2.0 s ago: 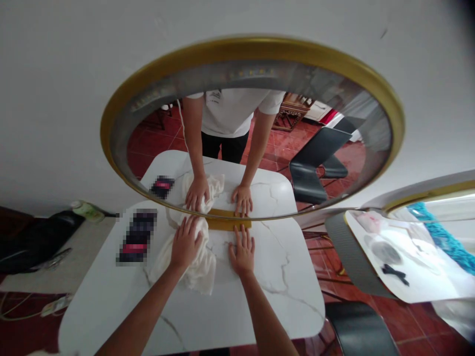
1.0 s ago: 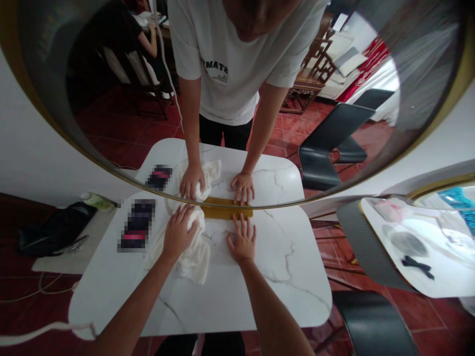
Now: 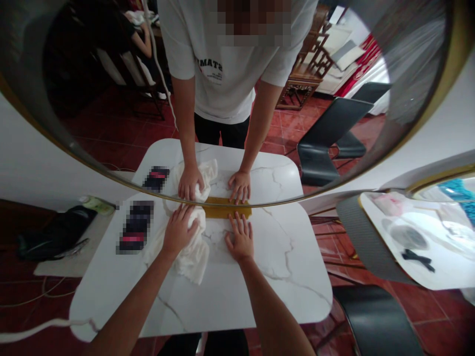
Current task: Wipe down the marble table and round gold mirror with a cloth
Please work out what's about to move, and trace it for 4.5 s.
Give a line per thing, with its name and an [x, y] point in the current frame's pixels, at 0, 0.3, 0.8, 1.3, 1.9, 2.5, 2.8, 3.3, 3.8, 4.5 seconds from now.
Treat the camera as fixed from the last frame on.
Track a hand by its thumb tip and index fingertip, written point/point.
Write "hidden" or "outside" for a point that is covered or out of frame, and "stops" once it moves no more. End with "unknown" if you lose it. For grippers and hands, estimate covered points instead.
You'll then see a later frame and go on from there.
white cloth: [183, 245] [184, 245] [197, 253] [192, 250] [183, 240] [184, 255] [182, 243] [187, 256] [186, 244] [188, 265]
left hand: [196, 220]/[195, 205] [198, 221]/[197, 205] [213, 232]/[215, 214] [207, 230]/[209, 213] [193, 216]/[191, 201] [196, 232]/[193, 214] [195, 218]/[193, 203] [200, 236]/[200, 218] [199, 219]/[198, 204] [202, 241]/[206, 224]

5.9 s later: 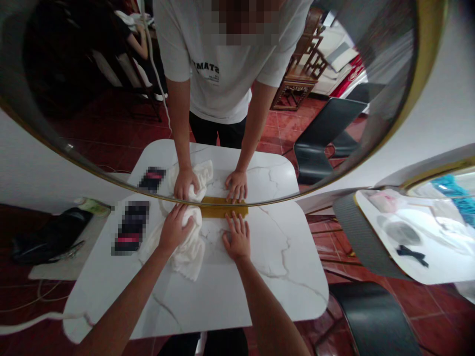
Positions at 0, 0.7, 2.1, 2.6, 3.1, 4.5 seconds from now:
white cloth: [179, 242] [182, 244] [188, 251] [191, 251] [202, 255] [179, 251]
left hand: [192, 217]/[190, 203] [193, 220]/[191, 205] [201, 230]/[200, 214] [204, 230]/[203, 214] [214, 232]/[216, 216] [192, 229]/[190, 213]

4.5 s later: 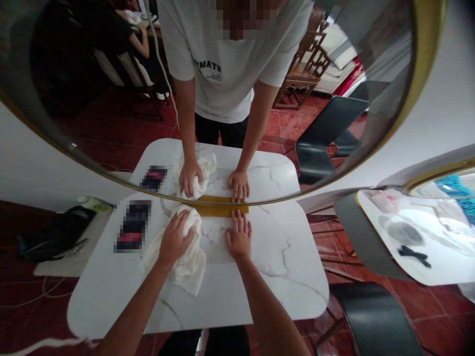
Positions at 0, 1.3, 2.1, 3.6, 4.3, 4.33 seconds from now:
left hand: [193, 228]/[191, 212] [191, 227]/[189, 210] [193, 230]/[192, 213] [193, 215]/[190, 200] [193, 230]/[190, 213] [192, 229]/[190, 212]

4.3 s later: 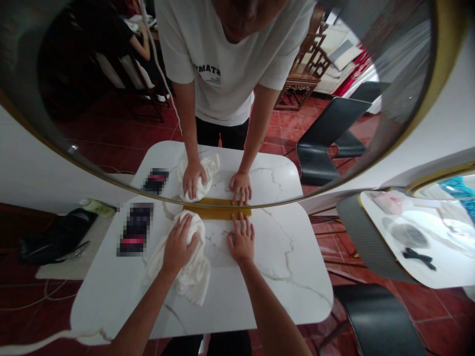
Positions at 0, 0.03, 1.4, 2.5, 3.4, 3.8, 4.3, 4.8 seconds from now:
white cloth: [184, 257] [184, 256] [183, 244] [182, 245] [184, 242] [184, 263] [187, 249] [187, 248]
left hand: [195, 234]/[193, 217] [195, 233]/[193, 215] [195, 218]/[191, 203] [193, 222]/[190, 206] [194, 217]/[189, 203] [195, 239]/[192, 222] [196, 226]/[193, 211] [196, 225]/[193, 210]

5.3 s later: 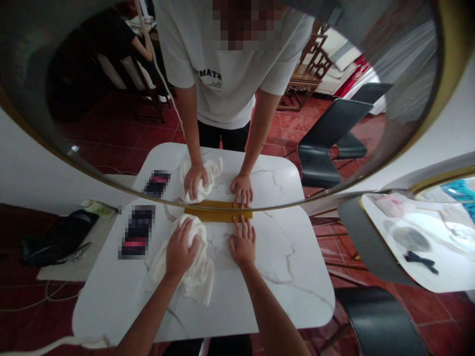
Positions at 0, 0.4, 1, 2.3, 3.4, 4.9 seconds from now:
white cloth: [187, 260] [187, 245] [186, 263] [210, 250] [185, 252] [186, 254]
left hand: [196, 237]/[194, 220] [196, 219]/[191, 206] [195, 241]/[192, 224] [219, 229]/[214, 214] [193, 231]/[190, 216] [194, 233]/[190, 218]

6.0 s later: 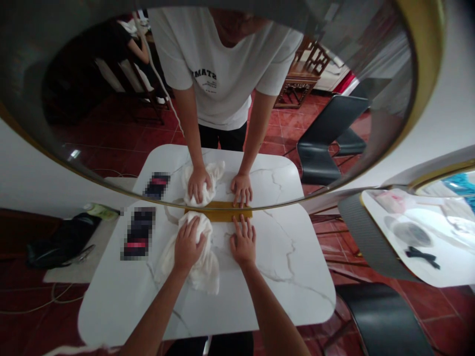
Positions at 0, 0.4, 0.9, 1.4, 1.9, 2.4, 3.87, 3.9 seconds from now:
white cloth: [193, 253] [190, 254] [216, 255] [189, 253] [188, 256] [203, 272] [222, 285] [223, 281]
left hand: [202, 234]/[200, 218] [200, 234]/[197, 219] [228, 236]/[228, 220] [198, 233]/[195, 218] [197, 234]/[193, 219] [192, 248]/[185, 242] [199, 288]/[216, 275] [198, 283]/[215, 270]
right hand: [236, 236]/[236, 218] [236, 236]/[236, 218] [235, 236]/[236, 218] [236, 235]/[235, 218] [235, 236]/[237, 218] [235, 239]/[238, 221] [228, 306]/[225, 271] [226, 299]/[223, 266]

